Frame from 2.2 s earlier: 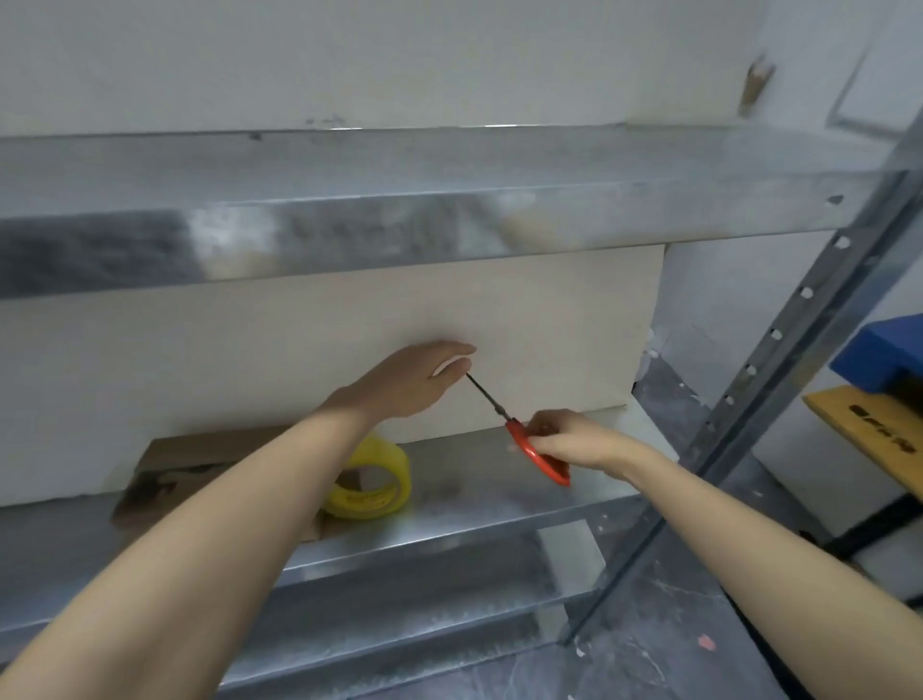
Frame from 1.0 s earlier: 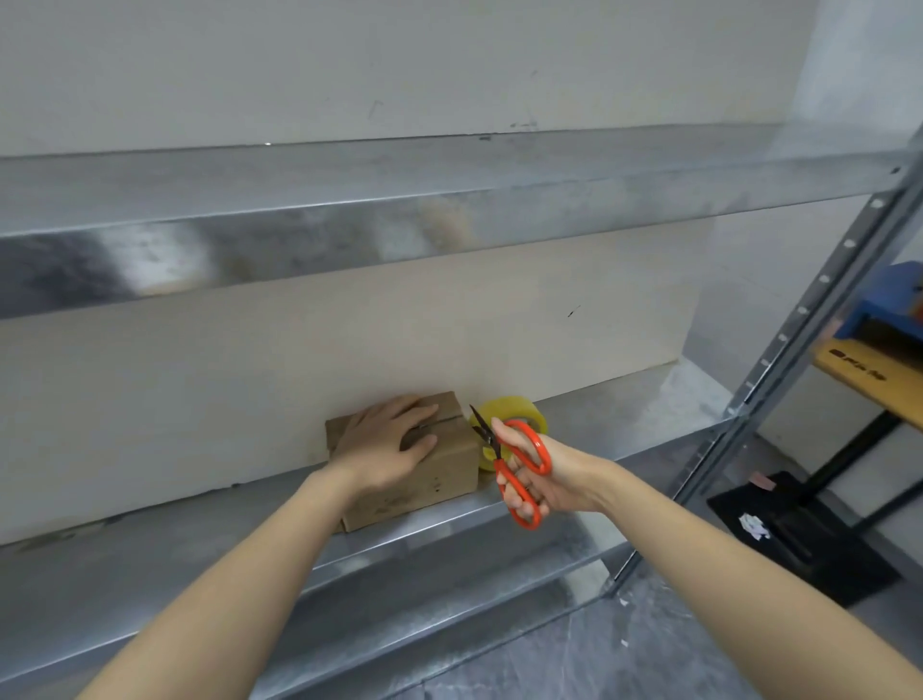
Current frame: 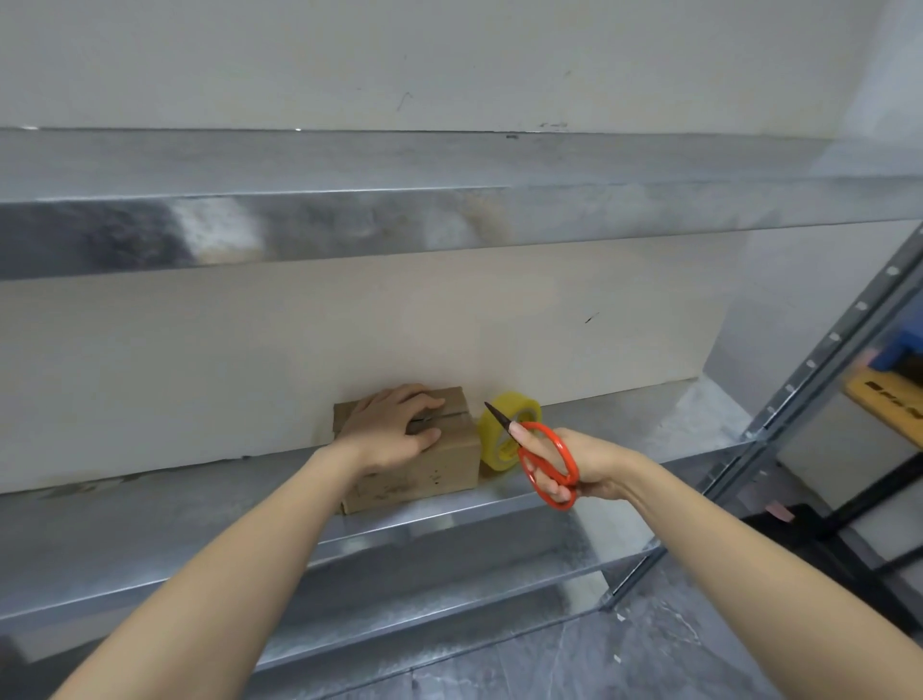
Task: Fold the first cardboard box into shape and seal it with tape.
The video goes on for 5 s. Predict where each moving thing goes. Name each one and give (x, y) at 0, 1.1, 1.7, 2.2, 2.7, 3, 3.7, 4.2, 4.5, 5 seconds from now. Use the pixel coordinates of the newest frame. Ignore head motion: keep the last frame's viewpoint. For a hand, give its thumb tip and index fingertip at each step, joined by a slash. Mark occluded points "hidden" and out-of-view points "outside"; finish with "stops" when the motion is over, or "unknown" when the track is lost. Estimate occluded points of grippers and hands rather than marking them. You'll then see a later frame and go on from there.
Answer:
red-handled scissors: (534, 452) (441, 407) (438, 418) (515, 393) (602, 418) (605, 425) (620, 418) stops
yellow tape roll: (509, 432) (509, 432) (509, 432) (509, 432) (507, 443) (509, 431) (484, 390) (428, 383) (413, 381) (421, 392)
small brown cardboard box: (408, 452) (390, 450) (385, 449) (394, 453) stops
left hand: (437, 425)/(443, 398) (309, 423)/(338, 404) (312, 443)/(323, 407) (404, 379)/(417, 369) (522, 469)/(498, 440) (532, 430)/(515, 422) (466, 361)/(486, 359) (390, 346)/(407, 360) (374, 342)/(393, 360) (394, 329)/(402, 355)
right hand: (506, 422)/(531, 467) (442, 407)/(451, 398) (434, 420)/(451, 416) (495, 404)/(527, 401) (585, 425)/(600, 414) (593, 413)/(595, 410) (491, 369)/(479, 358) (433, 362)/(415, 347) (414, 358)/(396, 343) (415, 363)/(394, 354)

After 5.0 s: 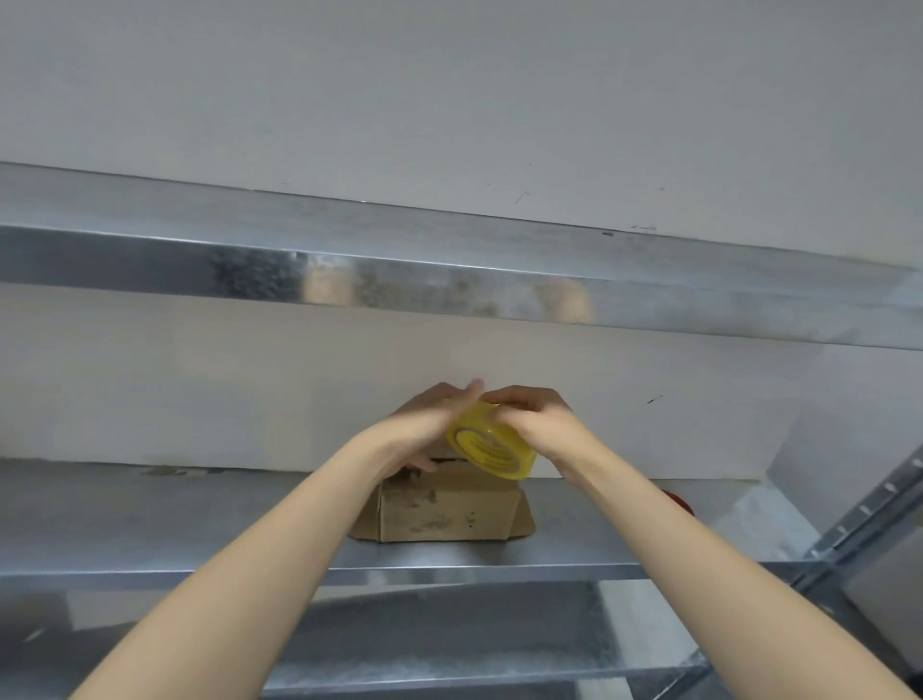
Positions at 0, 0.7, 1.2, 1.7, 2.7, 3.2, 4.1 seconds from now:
yellow tape roll: (490, 440) (510, 440) (521, 447) (519, 439) (523, 432) (508, 410) (509, 408)
left hand: (479, 380)/(478, 404) (475, 395)/(483, 418) (511, 394)/(491, 425) (464, 395)/(491, 422) (497, 385)/(481, 390) (504, 391)/(481, 371) (461, 376)/(482, 392)
right hand: (491, 413)/(475, 401) (524, 439)/(486, 414) (503, 429)/(488, 412) (533, 430)/(505, 424) (504, 399)/(498, 424) (501, 396)/(501, 415) (517, 390)/(513, 413)

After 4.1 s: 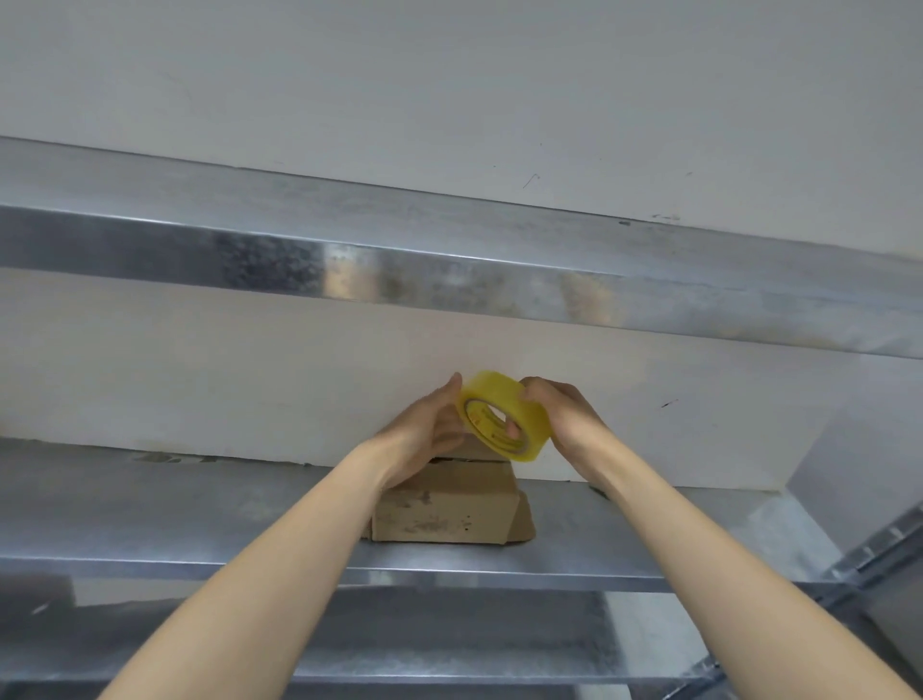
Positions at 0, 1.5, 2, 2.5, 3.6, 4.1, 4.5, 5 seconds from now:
yellow tape roll: (503, 416) (538, 449) (548, 455) (555, 472) (555, 467) (567, 443) (567, 479) (566, 538)
left hand: (460, 373)/(483, 390) (531, 421)/(520, 402) (511, 410)/(517, 416) (482, 401)/(501, 396) (574, 405)/(585, 409) (561, 381)/(570, 386) (542, 412)/(542, 417) (517, 418)/(521, 401)
right hand: (519, 391)/(513, 415) (524, 390)/(542, 440) (533, 393)/(540, 449) (554, 464)/(561, 451) (578, 429)/(581, 438) (546, 443)/(553, 454) (541, 451)/(564, 473) (542, 485)/(549, 485)

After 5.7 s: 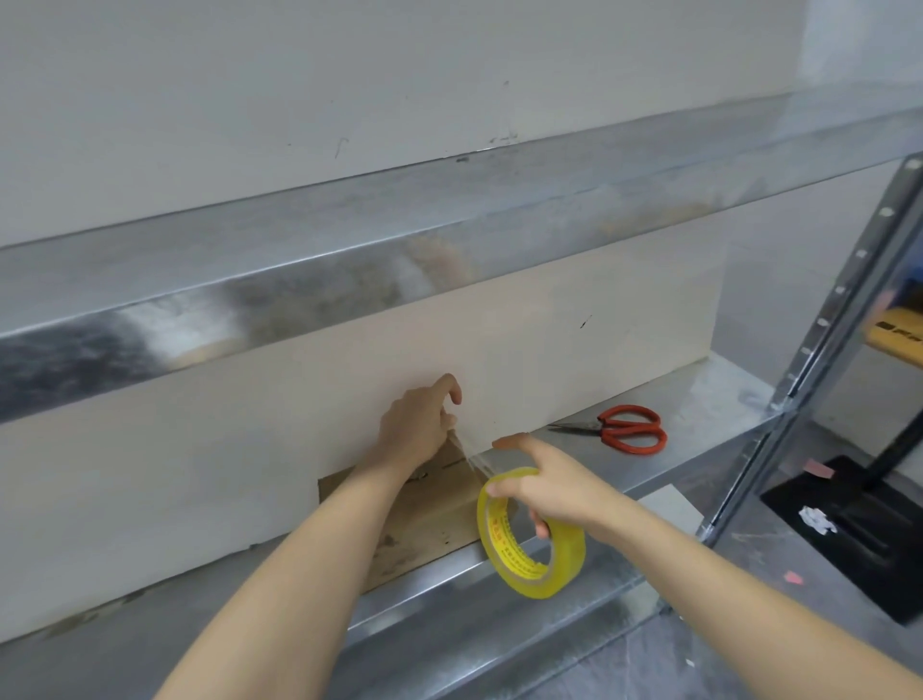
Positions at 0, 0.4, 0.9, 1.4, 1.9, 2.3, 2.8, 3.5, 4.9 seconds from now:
yellow tape roll: (531, 533) (531, 537) (526, 547) (525, 551) (521, 551) (515, 563) (510, 569) (510, 568) (499, 574)
left hand: (447, 412)/(454, 402) (453, 408)/(463, 397) (450, 421)/(457, 422) (444, 427)/(449, 423) (447, 433)/(450, 429) (444, 431)/(447, 431) (440, 430)/(446, 434) (461, 450)/(466, 463) (481, 469)/(451, 427)
right hand: (487, 485)/(488, 444) (490, 486)/(491, 447) (485, 496)/(484, 458) (483, 493)/(483, 467) (482, 489)/(484, 480) (476, 505)/(478, 490) (467, 512)/(472, 491) (467, 515)/(469, 495) (471, 534)/(487, 536)

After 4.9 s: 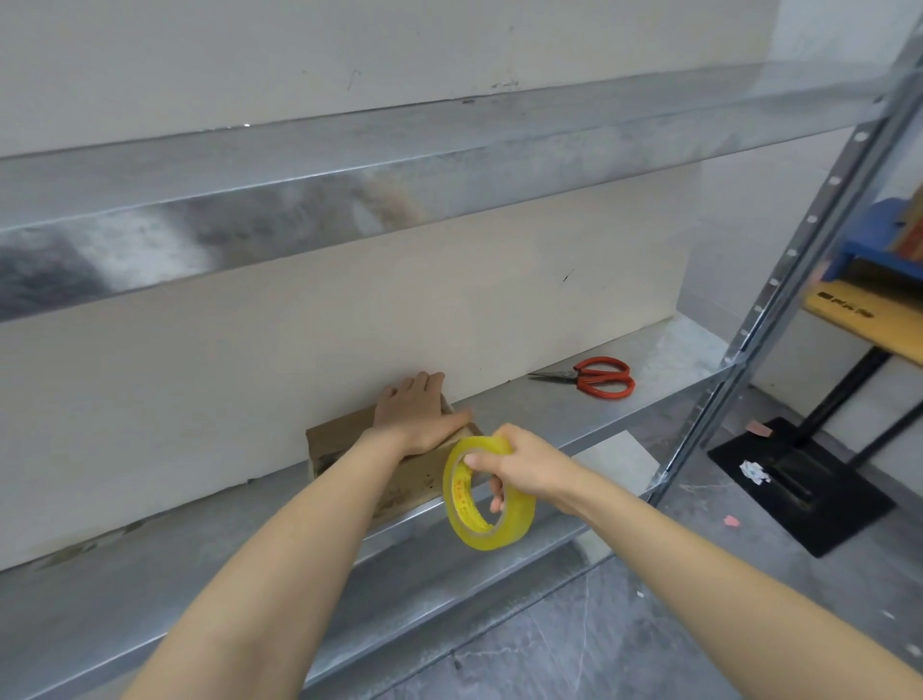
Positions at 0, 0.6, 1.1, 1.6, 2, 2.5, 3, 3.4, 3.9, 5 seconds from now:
red-handled scissors: (588, 378) (588, 378) (588, 378) (588, 378) (588, 378) (581, 380) (587, 389) (575, 382) (559, 418) (532, 419)
left hand: (471, 405)/(442, 370) (475, 399)/(448, 377) (443, 403)/(437, 379) (436, 405)/(427, 379) (483, 417)/(431, 377) (469, 426)/(433, 390) (481, 431)/(431, 411) (499, 427)/(442, 408) (500, 454)/(442, 404) (488, 457)/(436, 406)
right hand: (465, 457)/(479, 460) (443, 483)/(474, 488) (500, 423)/(477, 393) (449, 465)/(439, 389) (471, 423)/(463, 399) (583, 381)/(584, 385) (585, 381)/(594, 385) (577, 389)/(584, 399) (546, 426)/(559, 435) (522, 430)/(528, 431)

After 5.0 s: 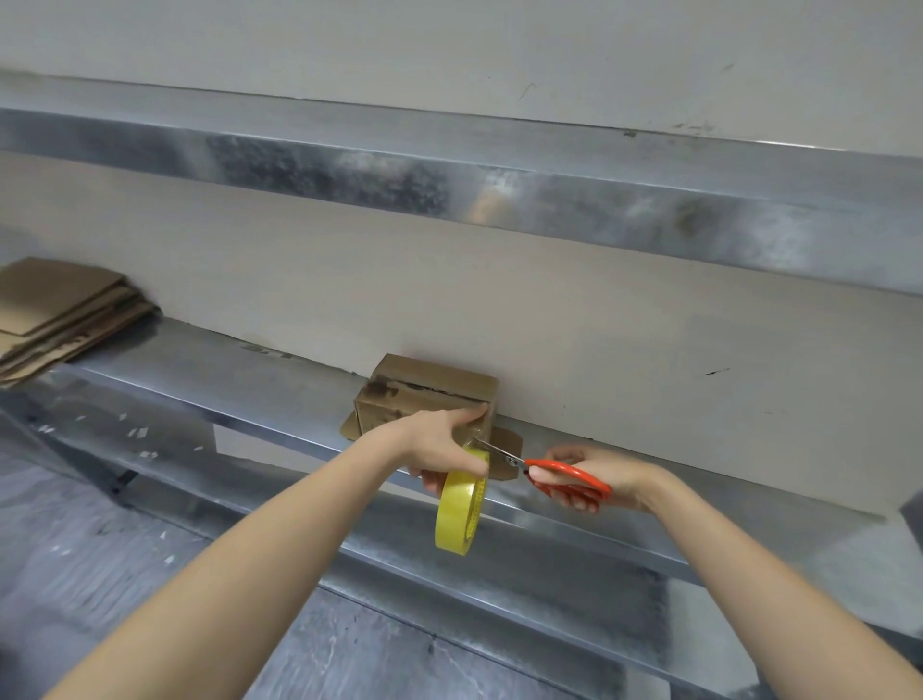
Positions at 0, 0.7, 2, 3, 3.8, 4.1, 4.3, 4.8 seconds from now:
red-handled scissors: (548, 472) (602, 489) (621, 498) stops
yellow tape roll: (461, 502) (457, 525) (427, 523) (428, 503) (381, 487) (372, 474) (364, 463) (379, 418)
left hand: (482, 470)/(484, 405) (479, 483)/(487, 403) (449, 499)/(484, 403) (428, 484)/(478, 382) (387, 480)/(443, 372) (394, 466)/(405, 434) (389, 461)/(394, 419) (395, 367)/(400, 365)
right hand: (520, 469)/(543, 483) (582, 508)/(603, 501) (478, 425)/(476, 426) (482, 428)/(487, 441) (434, 435)/(422, 447) (413, 404)/(415, 414) (399, 398)/(406, 402) (399, 343)/(402, 354)

